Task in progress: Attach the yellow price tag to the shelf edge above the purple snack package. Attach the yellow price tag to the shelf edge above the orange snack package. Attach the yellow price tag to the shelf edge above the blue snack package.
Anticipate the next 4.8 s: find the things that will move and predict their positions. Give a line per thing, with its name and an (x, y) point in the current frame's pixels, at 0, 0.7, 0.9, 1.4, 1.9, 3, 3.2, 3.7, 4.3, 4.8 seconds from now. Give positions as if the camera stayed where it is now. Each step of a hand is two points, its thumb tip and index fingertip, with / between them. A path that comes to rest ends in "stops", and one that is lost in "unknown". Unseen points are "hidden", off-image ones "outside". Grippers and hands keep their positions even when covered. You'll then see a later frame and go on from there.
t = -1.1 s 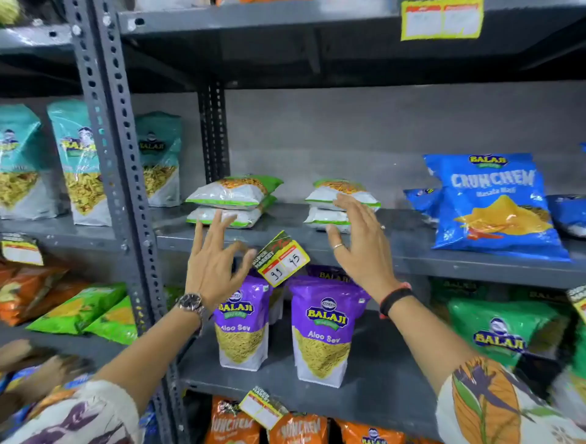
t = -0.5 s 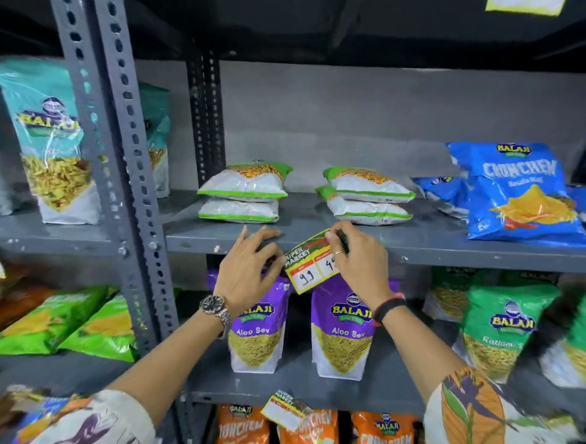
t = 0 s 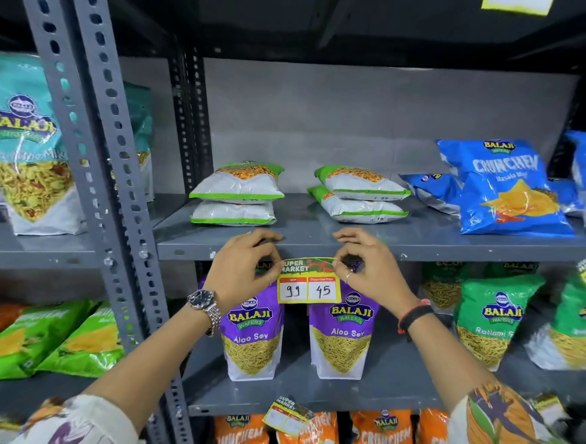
yellow price tag marked 99 and 45: (309, 280) (308, 265) (309, 266) (307, 264) (307, 264) (307, 264) (307, 264) (307, 264) (307, 264) hidden
yellow price tag with faint writing: (287, 416) (287, 416) (287, 416) (287, 416) (287, 416) (298, 427) (298, 422) (299, 424) (292, 425) (287, 426)
left hand: (280, 265)/(276, 266) (294, 246)/(275, 245) (295, 243)/(274, 242) (250, 283)/(249, 275) (275, 398)/(278, 387) (279, 412)/(277, 413) (279, 407)/(277, 408) (287, 405)/(271, 406) (324, 400)/(327, 398) (502, 415)/(497, 417)
right hand: (337, 266)/(337, 267) (314, 248)/(338, 236) (317, 242)/(336, 234) (361, 268)/(359, 254) (323, 430)/(324, 424) (320, 411)/(325, 414) (321, 403)/(325, 408) (309, 404)/(330, 402) (449, 411)/(442, 395) (572, 401)/(565, 387)

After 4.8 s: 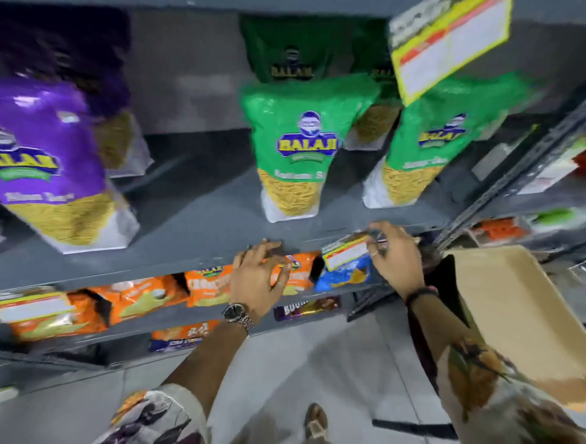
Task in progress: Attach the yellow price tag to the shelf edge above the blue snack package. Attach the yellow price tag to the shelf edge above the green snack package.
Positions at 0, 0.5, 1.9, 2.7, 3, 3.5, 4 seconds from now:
yellow price tag with white boxes: (346, 251) (346, 249) (353, 249) (391, 262) stops
yellow price tag marked 40 and 20: (449, 41) (449, 41) (449, 41) (449, 41) (441, 36) (469, 2) (439, 56)
left hand: (286, 267)/(286, 266) (326, 256)/(322, 252) (335, 239)/(324, 233) (378, 95)/(367, 84) (411, 17)/(386, 42) outside outside
right hand: (371, 241)/(371, 228) (368, 236)/(368, 234) (357, 236)/(371, 226) (501, 97)/(505, 87) outside outside (512, 15)/(513, 13)

